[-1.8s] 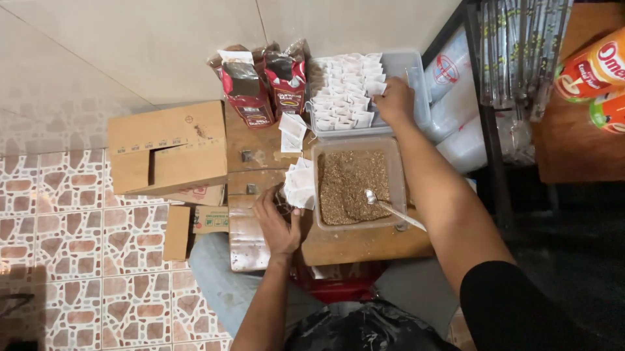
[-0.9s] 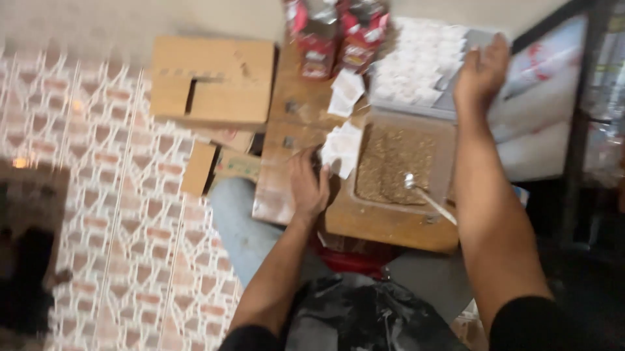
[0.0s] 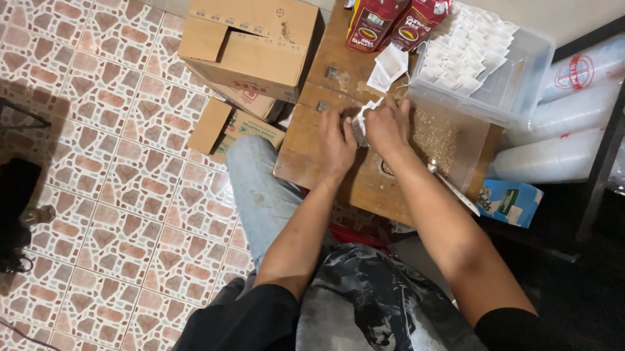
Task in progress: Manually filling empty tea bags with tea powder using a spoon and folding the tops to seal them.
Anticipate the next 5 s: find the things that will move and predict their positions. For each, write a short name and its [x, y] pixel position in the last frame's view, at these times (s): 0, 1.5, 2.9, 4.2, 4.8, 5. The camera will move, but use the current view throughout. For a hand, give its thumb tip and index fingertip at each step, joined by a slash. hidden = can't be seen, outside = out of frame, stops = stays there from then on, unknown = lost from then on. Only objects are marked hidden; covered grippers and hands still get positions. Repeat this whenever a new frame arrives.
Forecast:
metal spoon: [452, 188] [452, 188] [452, 188] [455, 184] [468, 165] [452, 175]
white drawstring tea bag: [361, 125] [377, 126] [430, 180] [404, 153] [397, 153] [395, 152]
left hand: [349, 118]/[350, 108] [379, 135]/[371, 129] [458, 187]/[450, 179] [436, 152]/[420, 152] [430, 149]/[412, 151] [426, 147]/[409, 151]
right hand: [370, 120]/[369, 121] [398, 138]/[402, 114] [446, 206]/[450, 189] [475, 197]/[490, 197] [479, 174]/[473, 169] [461, 179]/[455, 174]

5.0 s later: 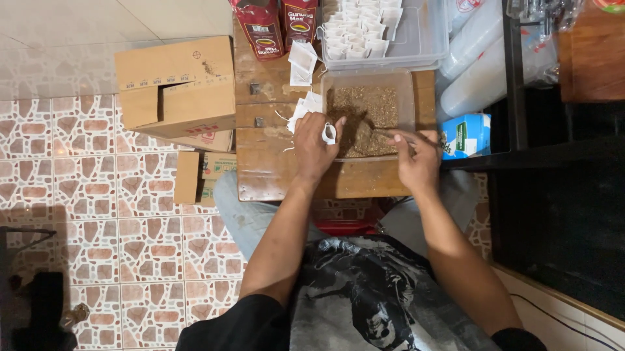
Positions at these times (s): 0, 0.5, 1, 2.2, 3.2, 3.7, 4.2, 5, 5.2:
metal spoon: [393, 136] [372, 122] [378, 130] [409, 138] [416, 107] [405, 111] [406, 114] [396, 134] [403, 136]
white drawstring tea bag: [329, 134] [331, 141] [332, 139] [331, 132] [370, 121] [374, 126] [371, 125] [342, 121] [341, 120]
left hand: [344, 121]/[331, 130] [340, 127]/[329, 138] [341, 126]/[330, 137] [341, 118]/[330, 128] [372, 128]/[369, 118] [376, 129]/[375, 118] [374, 124]/[370, 120] [355, 113]/[342, 120] [354, 112]/[340, 119]
right hand: [397, 138]/[390, 135] [368, 126]/[362, 118] [384, 147]/[377, 141] [433, 141]/[418, 143] [441, 95]/[424, 103] [412, 99]/[405, 113] [413, 103]/[408, 123] [412, 130]/[397, 137] [421, 132]/[404, 138]

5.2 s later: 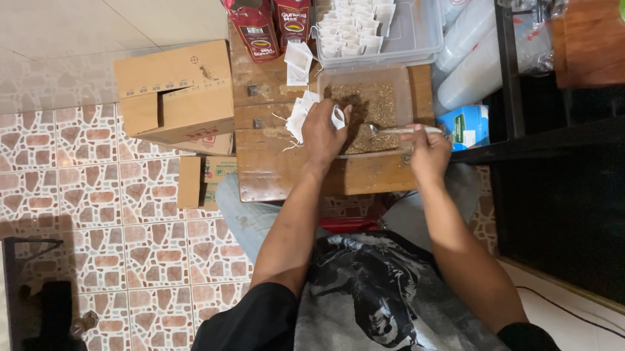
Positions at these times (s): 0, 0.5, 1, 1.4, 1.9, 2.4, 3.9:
metal spoon: [399, 131] [427, 113] [411, 109] [403, 107] [398, 115] [389, 118] [401, 121]
white drawstring tea bag: [338, 117] [349, 117] [361, 118] [368, 123] [368, 121] [363, 121] [336, 115]
left hand: [350, 109]/[337, 117] [362, 110]/[350, 116] [365, 122]/[362, 114] [372, 124]/[372, 116] [372, 120]/[372, 114] [374, 119]/[370, 114] [346, 110]/[331, 115]
right hand: [418, 126]/[402, 133] [450, 108]/[432, 112] [437, 100]/[422, 103] [413, 97]/[405, 111] [411, 107]/[401, 112] [401, 112]/[391, 116] [419, 123]/[405, 133]

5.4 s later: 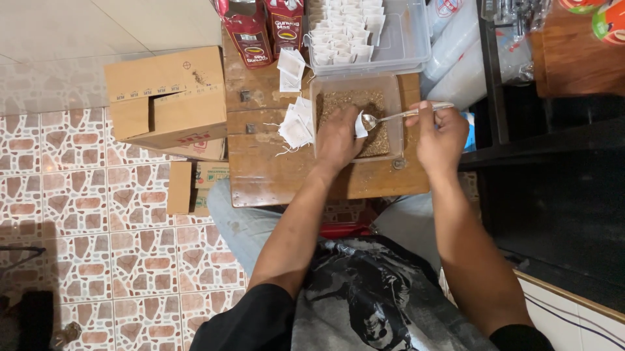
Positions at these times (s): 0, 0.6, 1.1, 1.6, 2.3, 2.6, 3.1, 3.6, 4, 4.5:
metal spoon: [404, 113] [404, 112] [399, 115] [388, 121] [385, 137] [389, 140] [420, 116] [405, 113] [401, 113] [398, 114]
white drawstring tea bag: [360, 126] [364, 126] [362, 127] [356, 128] [334, 120] [336, 127] [352, 123] [364, 128] [365, 128] [360, 129]
left hand: [363, 135]/[357, 124] [365, 132]/[360, 122] [363, 134]/[359, 124] [362, 128]/[358, 122] [346, 112]/[331, 118] [349, 117]/[336, 124] [357, 123]/[351, 120] [365, 135]/[362, 124] [367, 135]/[363, 125] [362, 133]/[358, 127]
right hand: [425, 104]/[410, 111] [419, 99]/[408, 117] [413, 106]/[404, 124] [398, 113]/[391, 130] [401, 136]/[388, 146] [407, 135]/[391, 145] [442, 110]/[427, 115] [423, 102]/[408, 114] [412, 101]/[401, 118] [415, 102]/[407, 122]

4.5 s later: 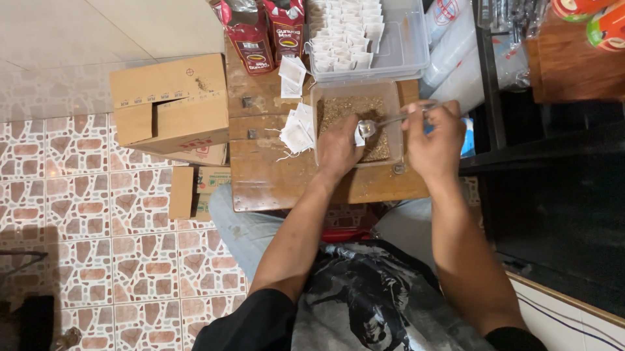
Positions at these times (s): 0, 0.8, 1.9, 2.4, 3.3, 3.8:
metal spoon: [396, 119] [402, 123] [413, 116] [402, 117] [389, 142] hidden
white drawstring tea bag: [359, 135] [342, 128] [358, 128] [361, 130] [335, 125] [357, 121]
left hand: [362, 138]/[357, 132] [355, 123]/[342, 123] [367, 132]/[360, 124] [365, 135]/[363, 121] [360, 120]/[337, 123] [376, 127]/[361, 110]
right hand: [412, 107]/[405, 128] [428, 118]/[410, 132] [440, 105]/[426, 109] [416, 108]/[406, 127] [405, 137]/[397, 141] [362, 130]/[369, 124]

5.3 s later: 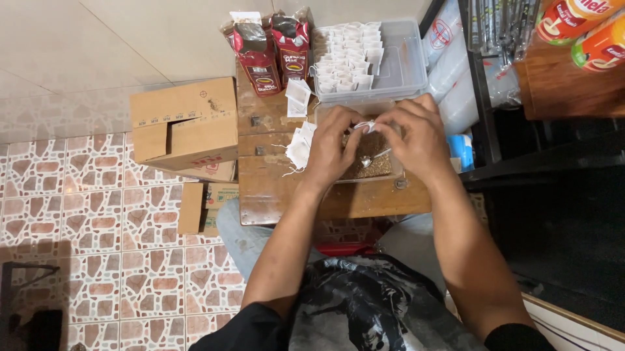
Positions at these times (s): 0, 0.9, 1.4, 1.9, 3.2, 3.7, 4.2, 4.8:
white drawstring tea bag: [364, 129] [367, 135] [367, 133] [375, 136] [376, 129] [382, 126] stops
left hand: [367, 126]/[366, 124] [371, 124]/[369, 122] [380, 142]/[370, 135] [374, 131]/[377, 131] [389, 142]/[381, 132] [377, 121]/[378, 117] [377, 117]/[380, 116] [381, 120]/[375, 120]
right hand: [377, 127]/[378, 125] [377, 121]/[378, 120] [378, 128]/[380, 124] [379, 131]/[381, 130] [389, 116]/[388, 114] [387, 121]/[387, 113] [394, 118]/[395, 113] [390, 120]/[388, 117]

